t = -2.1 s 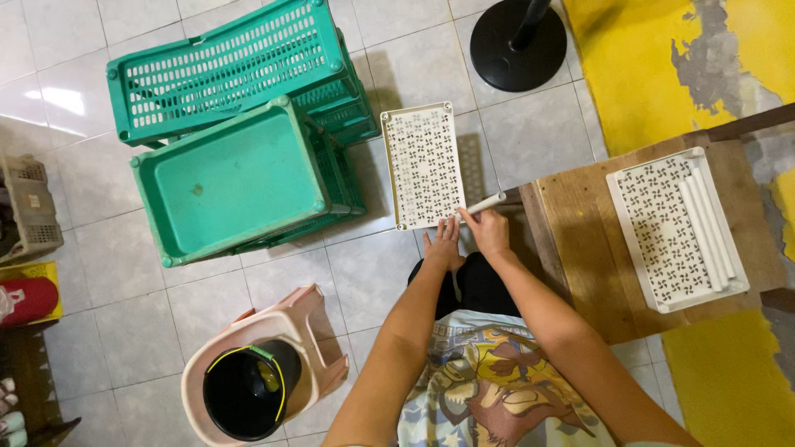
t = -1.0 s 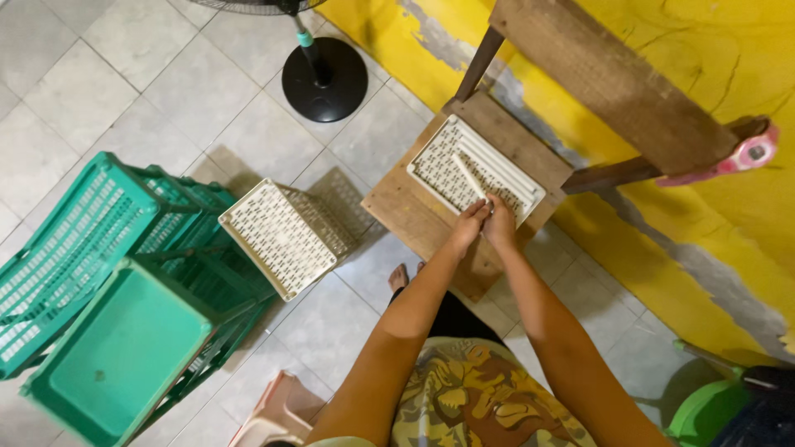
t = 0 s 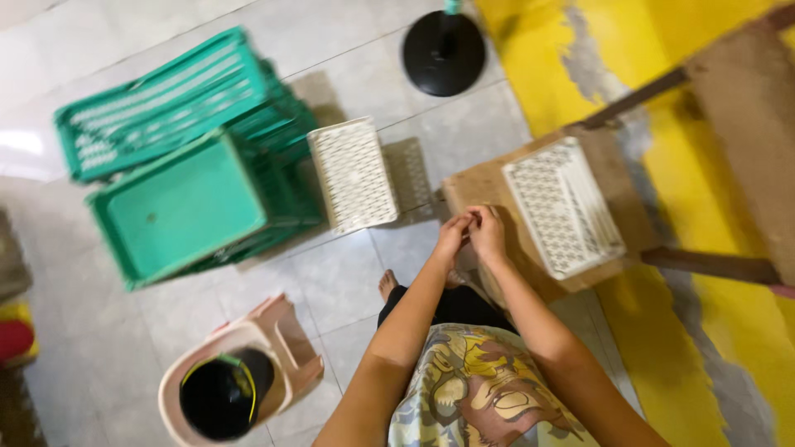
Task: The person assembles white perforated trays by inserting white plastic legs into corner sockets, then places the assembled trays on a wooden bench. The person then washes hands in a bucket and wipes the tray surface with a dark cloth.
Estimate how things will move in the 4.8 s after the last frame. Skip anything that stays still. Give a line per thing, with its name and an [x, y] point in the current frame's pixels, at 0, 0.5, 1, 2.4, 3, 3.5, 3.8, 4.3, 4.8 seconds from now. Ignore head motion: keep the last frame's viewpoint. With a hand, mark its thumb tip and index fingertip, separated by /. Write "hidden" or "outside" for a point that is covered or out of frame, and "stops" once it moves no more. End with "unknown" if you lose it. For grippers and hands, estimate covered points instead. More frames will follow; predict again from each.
white perforated tray: [353, 175] [353, 175] [366, 179] [366, 180] [383, 184] [386, 186] [382, 182] [377, 182] [371, 180]
left hand: [467, 218]/[474, 215] [348, 239]/[355, 236] [349, 230]/[363, 235] [381, 227]/[394, 227] [381, 228]/[388, 224] [364, 227]/[383, 224] [355, 229]/[367, 230] [330, 213]/[339, 212] [364, 228]/[380, 230]
right hand: [472, 218]/[471, 209] [372, 228]/[374, 224] [353, 225]/[356, 226] [382, 221]/[386, 225] [385, 228]/[383, 231] [376, 229]/[376, 236] [400, 192]/[412, 180] [423, 199]/[421, 189] [376, 230]/[378, 232]

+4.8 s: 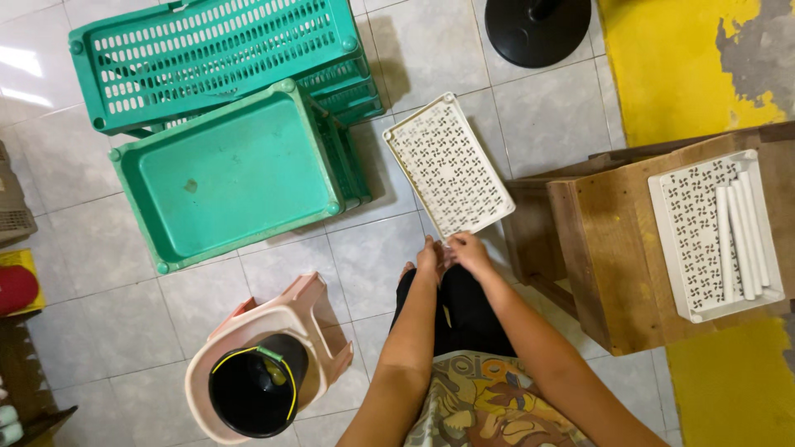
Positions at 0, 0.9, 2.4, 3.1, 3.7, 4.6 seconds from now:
white perforated tray: [448, 168] [452, 172] [449, 203] [603, 249] [696, 238] [703, 237]
left hand: [428, 230]/[448, 235] [417, 224]/[434, 221] [389, 241]/[411, 239] [624, 280]/[621, 276] [747, 259]/[735, 250] [727, 259]/[713, 250]
right hand: [446, 236]/[446, 238] [438, 233]/[433, 242] [495, 264]/[487, 264] [693, 363]/[709, 361] [778, 342]/[784, 335] outside

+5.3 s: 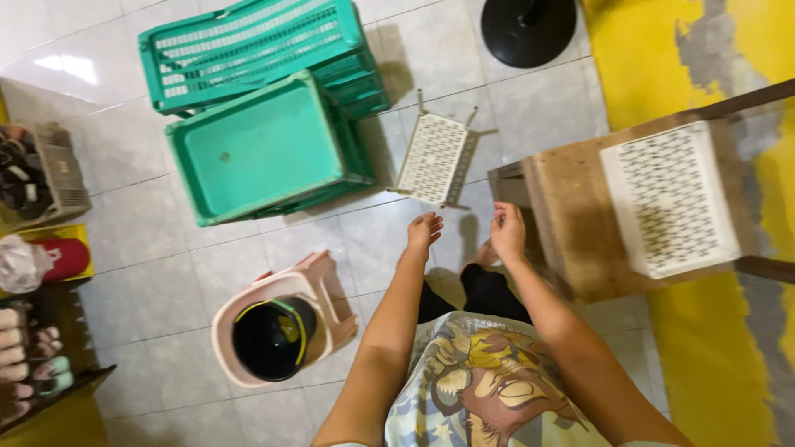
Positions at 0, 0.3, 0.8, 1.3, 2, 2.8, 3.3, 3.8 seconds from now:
white perforated tray rack: [432, 158] [432, 158] [432, 158] [432, 158] [437, 165] [437, 171] [437, 180] [456, 191]
white plastic rod: [455, 206] [455, 206] [455, 206] [464, 206] [469, 202] [473, 204] [459, 194] [586, 211]
left hand: [432, 213]/[436, 212] [407, 226]/[411, 226] [430, 219]/[429, 213] [451, 211]/[450, 206] [455, 213]/[454, 208] [457, 214]/[456, 208] [459, 216]/[458, 207] [579, 229]/[586, 221]
right hand: [497, 216]/[498, 204] [460, 225]/[461, 215] [440, 212]/[448, 200] [451, 205]/[452, 205] [454, 198]/[456, 207] [458, 195]/[458, 208] [465, 214]/[470, 207] [593, 245]/[599, 238]

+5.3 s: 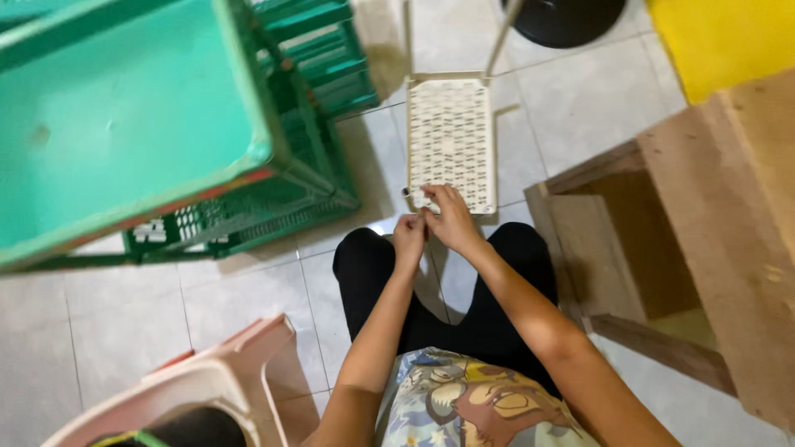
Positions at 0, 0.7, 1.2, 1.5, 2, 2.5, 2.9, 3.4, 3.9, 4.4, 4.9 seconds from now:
white perforated tray rack: [450, 145] [448, 156] [449, 147] [451, 145] [448, 143] [453, 141] [423, 153] [423, 153] [423, 153] [450, 141] [462, 151]
white plastic rod: [411, 202] [416, 210] [420, 204] [425, 201] [434, 207] [403, 144] [547, 142] outside hidden hidden hidden
left hand: [422, 216]/[423, 221] [415, 215]/[413, 208] [418, 226]/[417, 209] [419, 220]/[419, 208] [422, 222]/[423, 210] [429, 220]/[421, 208] [546, 192]/[549, 166] outside outside [481, 214]/[471, 196] [449, 226]/[414, 210]
right hand: [428, 209]/[426, 190] [397, 216]/[408, 216] [396, 202]/[410, 220] [403, 192]/[411, 218] [413, 197]/[414, 217] [412, 182]/[425, 171] [578, 207]/[590, 188] outside outside [520, 189]/[524, 175] [491, 227]/[494, 224]

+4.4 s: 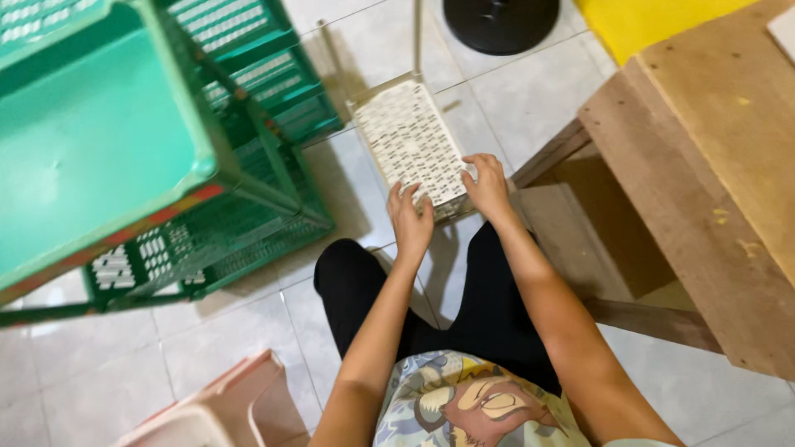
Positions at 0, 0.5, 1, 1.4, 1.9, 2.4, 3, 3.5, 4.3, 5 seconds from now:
white plastic rod: [417, 37] [417, 37] [512, 129] [468, 204] [401, 219] [400, 217] [406, 183] [408, 180] outside hidden
white plastic rod: [335, 65] [335, 65] [335, 65] [335, 65] [335, 65] [335, 65] [335, 65] [335, 65] [335, 65] [489, 185]
left hand: [428, 198]/[416, 182] [402, 215]/[369, 204] [399, 215]/[368, 211] [437, 225]/[404, 199] [408, 233]/[385, 203] [407, 233]/[388, 201] [407, 225]/[385, 197] [433, 219]/[432, 202] outside [479, 182]/[478, 173]
right hand: [464, 172]/[465, 158] [443, 212]/[447, 209] [483, 151]/[495, 130] [453, 215]/[460, 203] [399, 230]/[398, 218] [393, 228]/[394, 218] [383, 214]/[397, 206] [461, 228]/[462, 199] outside [511, 198]/[508, 177]

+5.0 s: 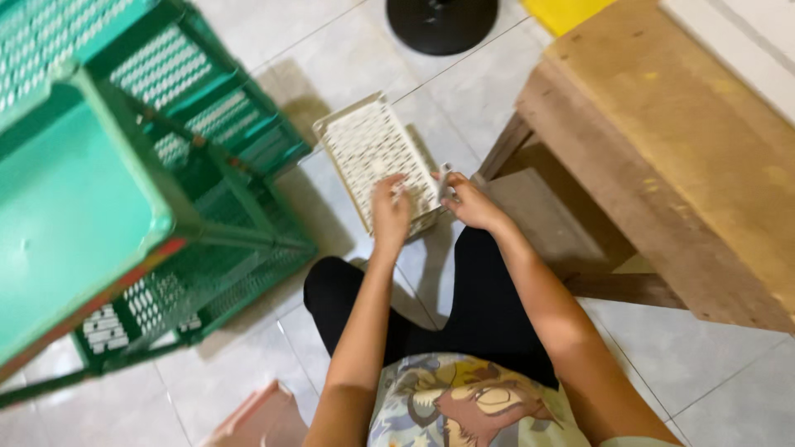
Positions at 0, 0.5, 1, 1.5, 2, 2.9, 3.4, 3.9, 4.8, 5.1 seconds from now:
white perforated tray rack: [379, 164] [380, 161] [379, 163] [378, 161] [375, 161] [394, 157] [394, 157] [388, 157] [417, 140] [412, 139]
white plastic rod: [443, 183] [442, 186] [442, 187] [443, 183] [461, 131] [789, 53] hidden hidden hidden hidden
left hand: [406, 187]/[404, 179] [429, 210]/[427, 207] [431, 210]/[427, 200] [431, 211]/[427, 206] [429, 209]/[424, 202] [789, 7]/[782, 64] [609, 65]/[635, 49] [405, 222]/[411, 224] [418, 221]/[415, 213] [419, 219]/[416, 215]
right hand: [443, 194]/[437, 175] [430, 204]/[429, 196] [431, 203]/[431, 195] [430, 203]/[429, 198] [421, 173]/[427, 163] outside [643, 105]/[651, 88] [437, 189]/[444, 183] [427, 195]/[421, 206] [420, 197]/[419, 203]

